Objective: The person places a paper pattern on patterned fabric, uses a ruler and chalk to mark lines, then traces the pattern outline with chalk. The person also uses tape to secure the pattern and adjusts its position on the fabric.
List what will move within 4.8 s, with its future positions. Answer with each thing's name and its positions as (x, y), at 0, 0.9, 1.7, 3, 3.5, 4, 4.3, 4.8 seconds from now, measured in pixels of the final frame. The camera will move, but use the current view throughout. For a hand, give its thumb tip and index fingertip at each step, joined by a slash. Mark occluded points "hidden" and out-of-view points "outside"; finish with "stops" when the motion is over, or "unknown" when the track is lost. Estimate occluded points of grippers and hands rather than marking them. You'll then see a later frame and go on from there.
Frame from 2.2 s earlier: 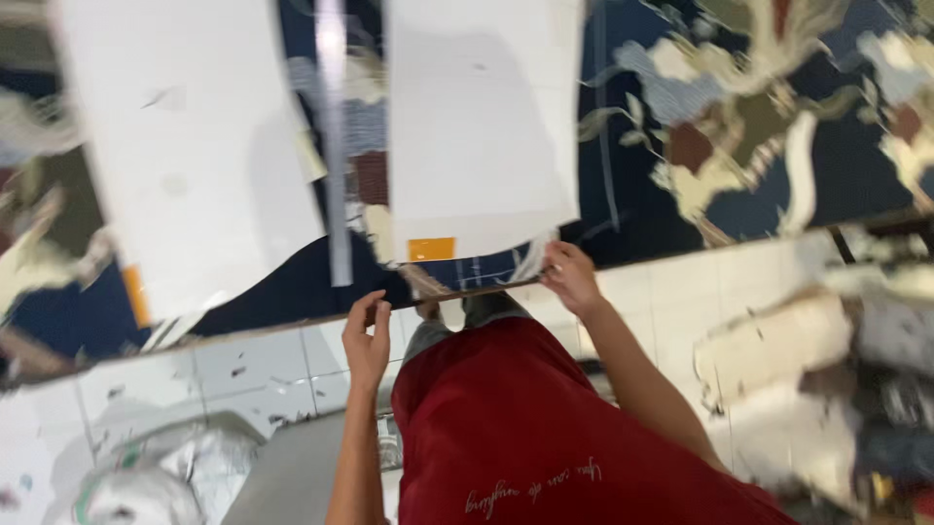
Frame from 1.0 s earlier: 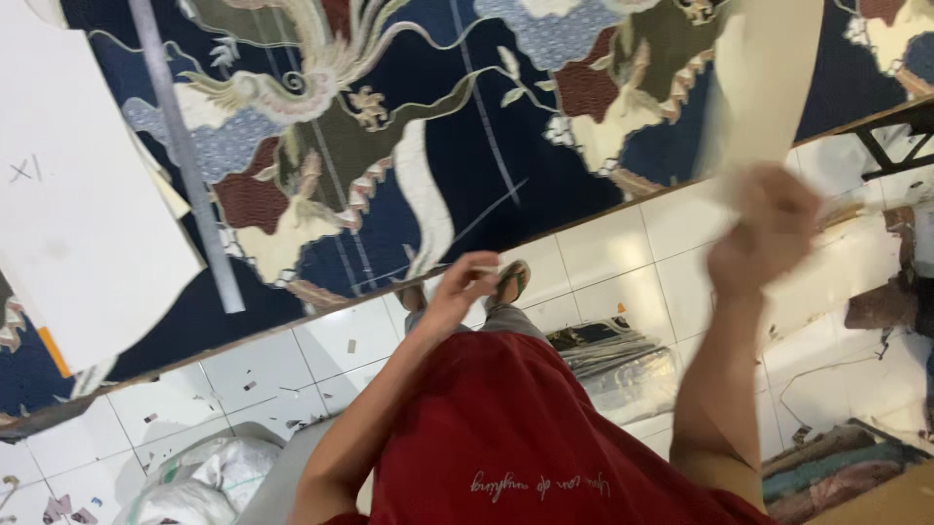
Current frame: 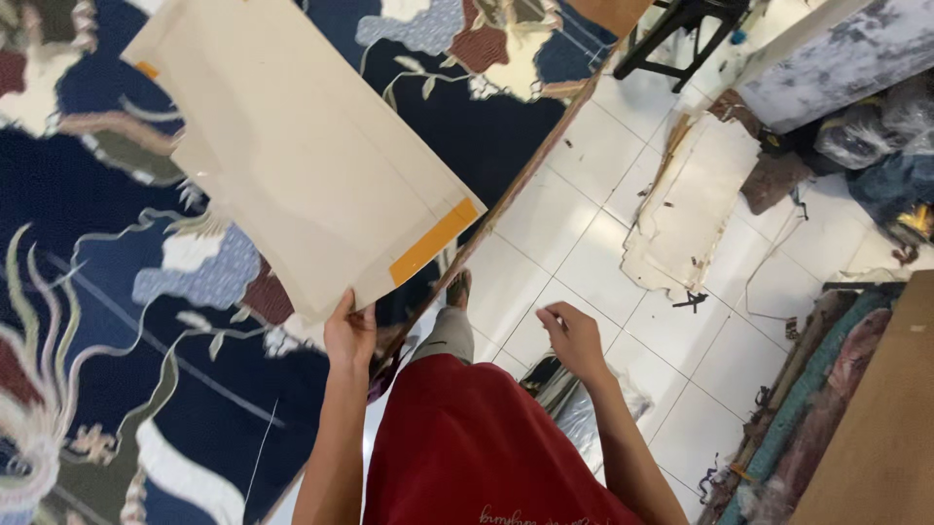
beige paper pattern with orange tape: (299, 146) (223, 200) (328, 260) (347, 159) (353, 163) (354, 164) (346, 163) (294, 129)
left hand: (346, 291)/(345, 279) (324, 335)/(319, 328) (486, 405)/(478, 382) (341, 274)/(329, 271) (363, 280)/(343, 281) (361, 279)/(341, 280) stops
right hand: (540, 312)/(542, 314) (509, 266)/(511, 265) (482, 277)/(461, 248) (491, 166)/(494, 153) (491, 172)/(495, 150) (489, 173)/(487, 140) (490, 175)/(484, 134) (489, 178)/(475, 124)

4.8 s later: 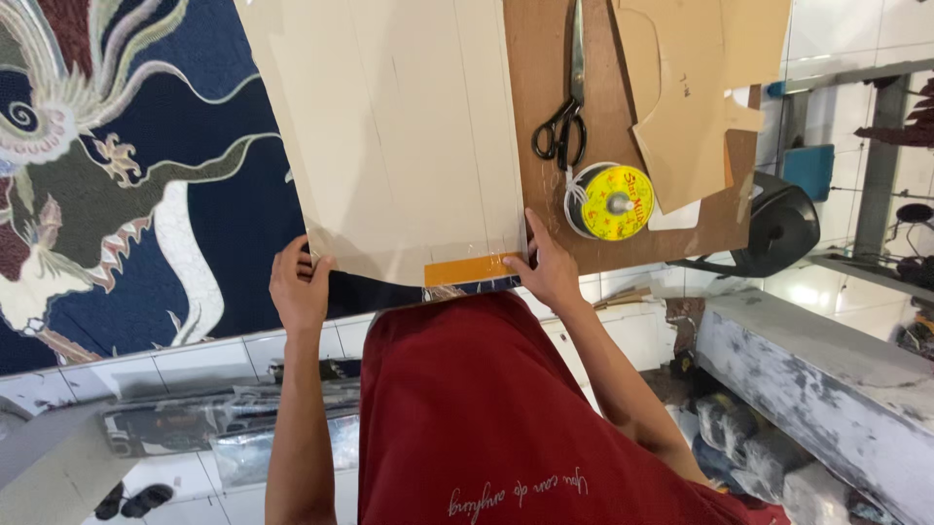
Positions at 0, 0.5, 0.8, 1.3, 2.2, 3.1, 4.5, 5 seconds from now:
beige paper pattern with orange tape: (382, 88) (390, 71) (389, 74) (396, 90) (416, 183) (416, 175) (416, 165) (416, 165)
left hand: (331, 259)/(310, 239) (333, 259)/(312, 236) (334, 260)/(315, 237) (443, 273)/(433, 233) (464, 281)/(452, 232) (464, 278)/(452, 230) (463, 274)/(454, 226) (441, 265)/(454, 227)
right hand: (507, 262)/(533, 211) (508, 265)/(532, 212) (509, 264)/(531, 212) (510, 263)/(533, 210) (515, 266)/(539, 210) (514, 262)/(538, 206) (575, 286)/(561, 267) (508, 286)/(495, 274)

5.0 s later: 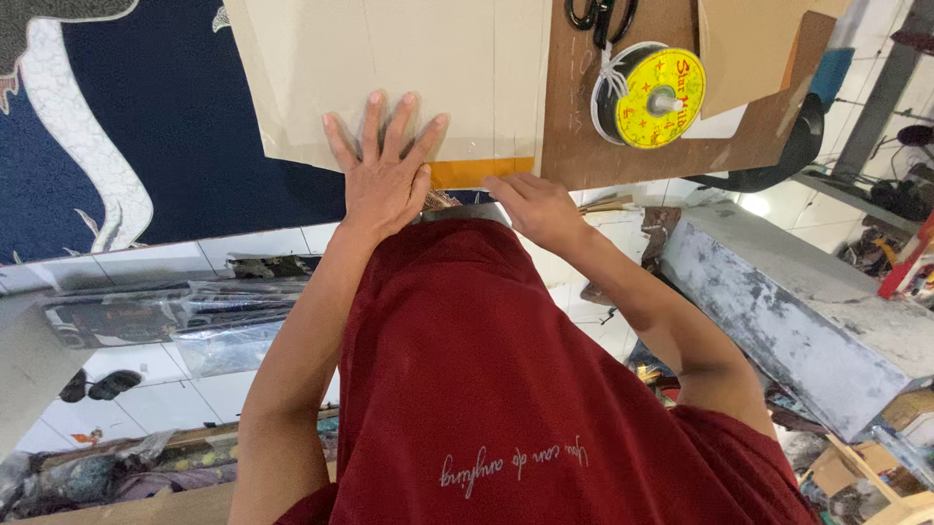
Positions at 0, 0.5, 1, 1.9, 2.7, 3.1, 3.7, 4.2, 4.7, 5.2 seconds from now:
beige paper pattern with orange tape: (391, 44) (391, 44) (391, 44) (391, 44) (391, 44) (391, 44) (371, 9) (367, 73) (379, 95) (378, 91)
white tailor's chalk: hidden hidden hidden (233, 135) (254, 47) (275, 169) hidden hidden hidden hidden
left hand: (425, 170)/(443, 120) (413, 161)/(433, 113) (268, 98)/(312, 40) (282, 112)/(317, 9) (283, 9)/outside (271, 9)/outside (309, 170)/(304, 133) (401, 204)/(377, 148) stops
right hand: (504, 200)/(491, 184) (447, 195)/(436, 182) (416, 189)/(416, 185) (240, 146)/(238, 136) (246, 50)/(243, 21) (269, 172)/(275, 160) (508, 175)/(531, 164) (484, 201)/(533, 126) stops

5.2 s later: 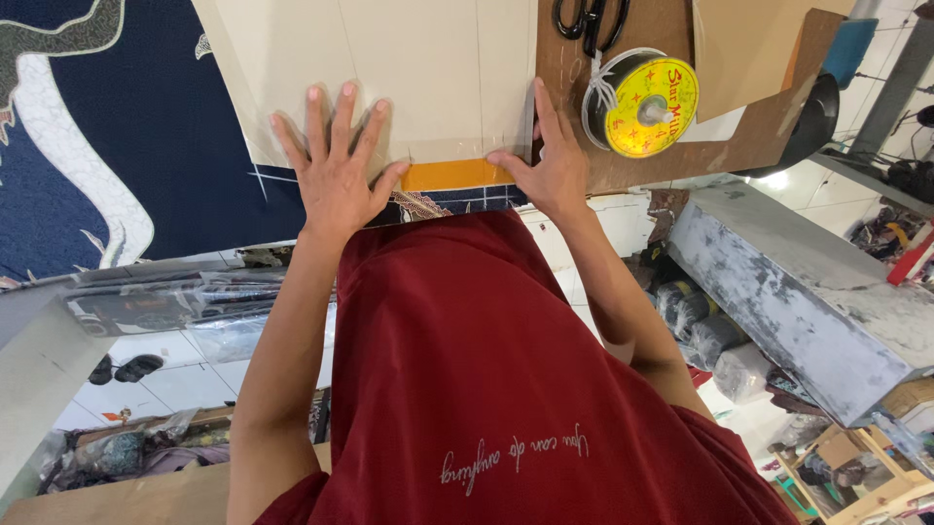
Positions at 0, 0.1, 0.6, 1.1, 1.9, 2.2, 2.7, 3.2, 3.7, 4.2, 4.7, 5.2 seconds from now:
beige paper pattern with orange tape: (376, 41) (376, 38) (376, 14) outside outside outside outside outside outside outside outside outside
left hand: (407, 163)/(382, 101) (407, 163)/(382, 101) (409, 158)/(385, 96) (413, 157)/(390, 93) (408, 152)/(386, 91) (407, 153)/(386, 92) (408, 150)/(387, 91) (404, 154)/(392, 89) (408, 159)/(398, 89) (412, 153)/(399, 83) (428, 14)/outside outside
right hand: (488, 162)/(545, 79) (488, 161)/(546, 78) (489, 160)/(519, 107) (488, 158)/(499, 153) (486, 153)/(493, 148) (485, 155)/(493, 150) (487, 152)/(496, 146) (492, 153)/(501, 148) (503, 154)/(513, 151) (501, 151)/(511, 147) (493, 144)/(494, 131) (474, 163)/(480, 154)

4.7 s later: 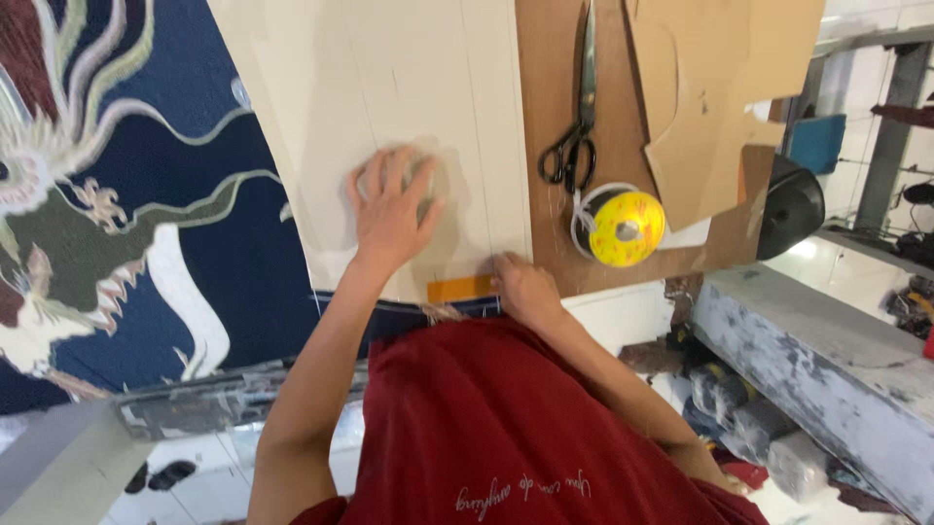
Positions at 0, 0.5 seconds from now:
left hand: (437, 201)/(429, 161) outside
right hand: (498, 280)/(499, 270) (484, 294)/(489, 286)

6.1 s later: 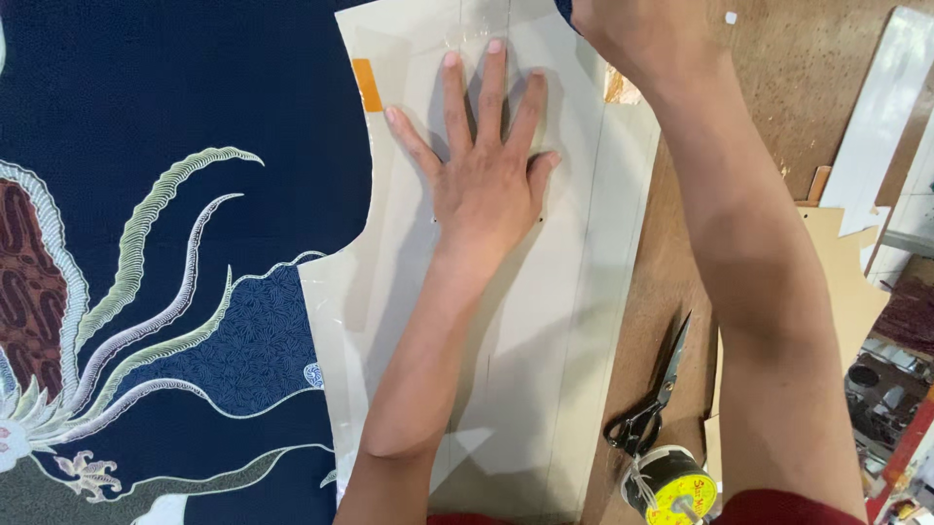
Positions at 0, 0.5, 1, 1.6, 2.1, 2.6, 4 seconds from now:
white tailor's chalk: hidden hidden hidden (315, 152) (306, 56) hidden (254, 241)
left hand: (548, 161)/(536, 81) (539, 160)/(524, 97) (528, 153)/(530, 115) (522, 231)/(502, 172) (522, 220)/(506, 158) (513, 213)/(496, 150) (531, 199)/(508, 139)

